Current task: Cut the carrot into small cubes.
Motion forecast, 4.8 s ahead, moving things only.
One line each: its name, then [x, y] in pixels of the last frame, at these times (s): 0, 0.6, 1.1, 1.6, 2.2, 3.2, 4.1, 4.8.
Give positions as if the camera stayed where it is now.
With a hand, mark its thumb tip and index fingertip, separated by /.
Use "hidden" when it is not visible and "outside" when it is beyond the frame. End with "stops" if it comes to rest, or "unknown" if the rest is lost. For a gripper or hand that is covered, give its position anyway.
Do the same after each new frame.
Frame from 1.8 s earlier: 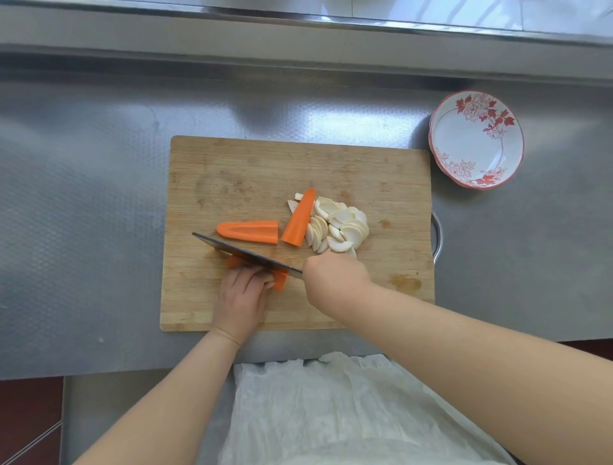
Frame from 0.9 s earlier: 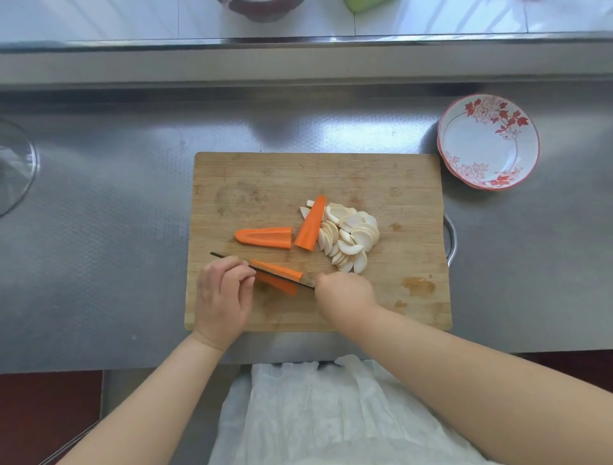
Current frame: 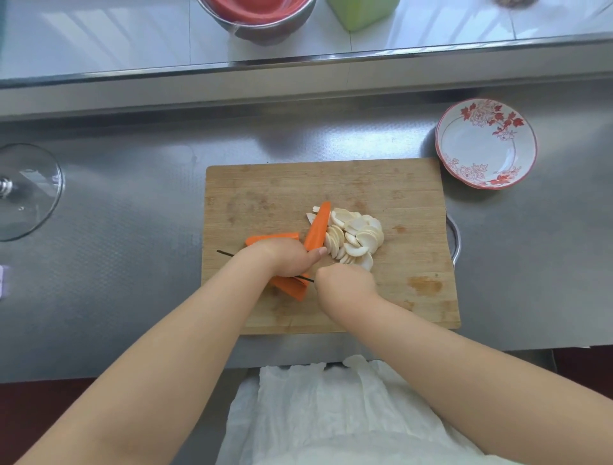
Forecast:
kitchen cleaver: [270, 268] [270, 269] [271, 269] [288, 255] [275, 275] [301, 253] [308, 255] [274, 267]
left hand: [326, 248]/[297, 271] [332, 255]/[303, 280] [329, 254]/[301, 275] [210, 230]/[224, 238] [282, 287]/[289, 295] [294, 298]/[278, 271] [305, 296]/[303, 272] [279, 279]/[278, 290]
right hand: [335, 283]/[328, 286] [333, 291]/[325, 290] [331, 290]/[327, 294] [331, 278]/[340, 290] [324, 290]/[331, 298] [336, 280]/[344, 291] [344, 282]/[349, 291] [322, 286]/[327, 292]

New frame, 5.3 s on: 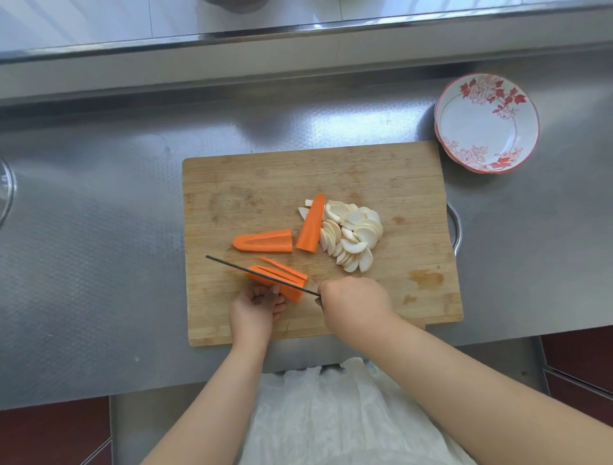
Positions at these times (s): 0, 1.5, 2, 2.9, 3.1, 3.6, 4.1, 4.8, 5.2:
kitchen cleaver: [265, 276] [265, 276] [267, 272] [263, 272] [260, 264] [269, 266] [268, 278] [286, 253] [295, 254]
left hand: [274, 286]/[273, 293] [273, 286]/[274, 293] [262, 282]/[272, 297] [308, 272]/[294, 288] [321, 258]/[292, 267] [228, 274]/[245, 291] [275, 288]/[277, 293] [281, 286]/[255, 269] [303, 301]/[273, 261]
right hand: [329, 292]/[328, 298] [334, 298]/[325, 301] [332, 293]/[330, 302] [324, 297]/[320, 302] [319, 291]/[319, 293] [317, 290]/[324, 297] [322, 297]/[326, 304] [329, 285]/[339, 297] [333, 289]/[342, 303]

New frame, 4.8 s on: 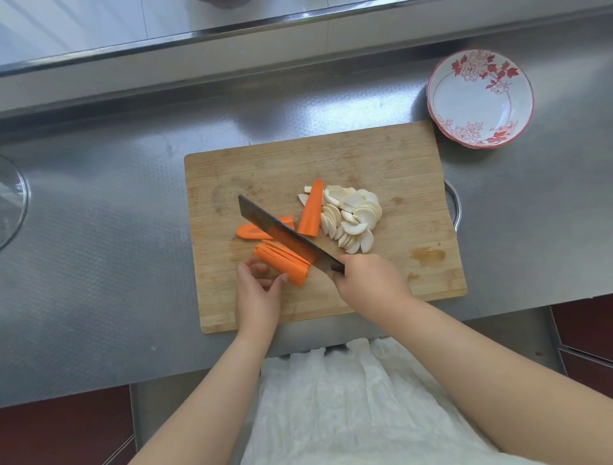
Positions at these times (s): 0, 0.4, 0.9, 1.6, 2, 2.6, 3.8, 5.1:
kitchen cleaver: [287, 237] [296, 237] [292, 243] [275, 251] [272, 253] [271, 256] [264, 265] [283, 240]
left hand: [285, 271]/[260, 256] [308, 284]/[276, 247] [296, 273]/[267, 262] [286, 277]/[286, 280] [287, 278]/[286, 282] [287, 279]/[286, 281] [281, 283]/[284, 280] [271, 279]/[267, 256]
right hand: [331, 265]/[341, 277] [335, 268]/[344, 280] [334, 272]/[345, 285] [320, 277]/[329, 283] [319, 278]/[326, 281] [317, 282]/[322, 288] [327, 295]/[318, 295] [329, 267]/[330, 263]

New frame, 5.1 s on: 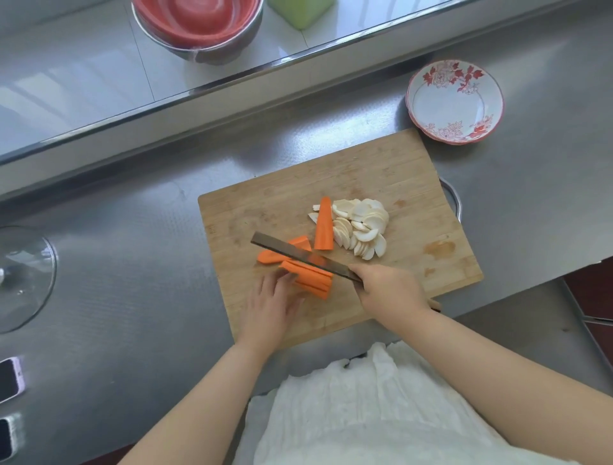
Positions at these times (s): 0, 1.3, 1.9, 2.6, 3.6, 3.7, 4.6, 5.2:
kitchen cleaver: [305, 257] [347, 254] [348, 266] [338, 277] [335, 274] [331, 277] [335, 284] [344, 278]
orange carrot piece: [306, 276] [310, 278] [312, 287] [311, 290] [316, 286] [317, 285] [325, 288] [321, 291]
left hand: [299, 296]/[291, 274] [319, 288]/[313, 265] [321, 290]/[300, 283] [321, 293]/[303, 282] [323, 283]/[316, 285] [321, 283]/[315, 284] [321, 282]/[316, 280] [320, 288]/[315, 289]
right hand: [352, 275]/[351, 271] [382, 283]/[380, 290] [390, 282]/[389, 290] [384, 293]/[385, 301] [380, 296]/[379, 304] [379, 299]/[376, 306] [401, 312]/[388, 314] [382, 304]/[392, 317]

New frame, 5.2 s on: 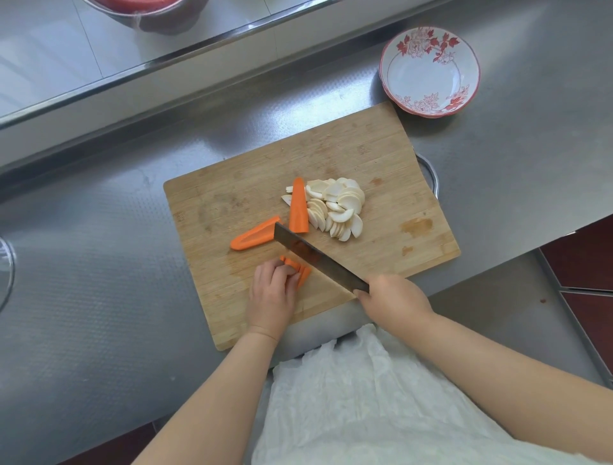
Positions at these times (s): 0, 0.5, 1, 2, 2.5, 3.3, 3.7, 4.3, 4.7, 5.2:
kitchen cleaver: [319, 261] [305, 274] [305, 271] [308, 268] [301, 275] [304, 274] [308, 269] [300, 280] stops
left hand: [295, 273]/[291, 274] [290, 272]/[288, 272] [289, 272]/[287, 273] [290, 276]/[287, 277] [288, 275]/[284, 278] [289, 275]/[286, 279] [286, 281]/[283, 284] stops
right hand: [358, 285]/[368, 298] [367, 298]/[361, 301] [374, 298]/[362, 301] [356, 290]/[358, 300] [361, 298]/[357, 302] [359, 298]/[357, 301] [349, 292]/[357, 296] [355, 305]/[353, 308] [366, 306]/[355, 307] [364, 301]/[357, 306]

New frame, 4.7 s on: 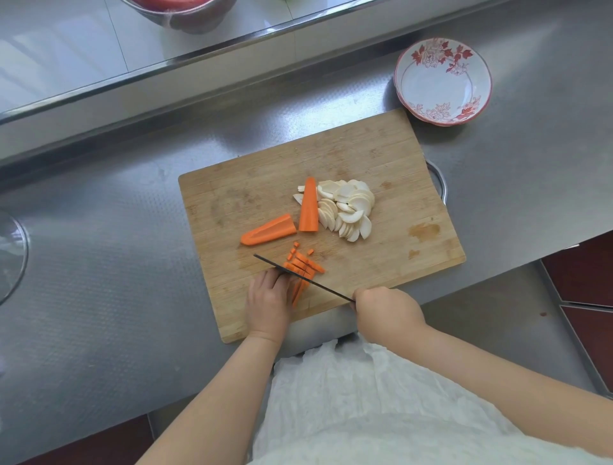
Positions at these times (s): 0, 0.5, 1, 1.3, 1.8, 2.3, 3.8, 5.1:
kitchen cleaver: [304, 278] [307, 275] [317, 266] [309, 272] [299, 278] [304, 274] [306, 276] [297, 287]
left hand: [291, 278]/[288, 279] [293, 276]/[290, 277] [290, 279]/[287, 282] [289, 279]/[286, 282] [289, 280]/[286, 282] [289, 279]/[287, 283] [286, 284]/[284, 288] [286, 288]/[282, 291]
right hand: [373, 305]/[362, 306] [370, 301]/[363, 305] [351, 291]/[365, 298] [351, 292]/[357, 302] [364, 303]/[360, 310] [356, 297]/[357, 301] [347, 300]/[354, 304] [356, 311]/[351, 315]

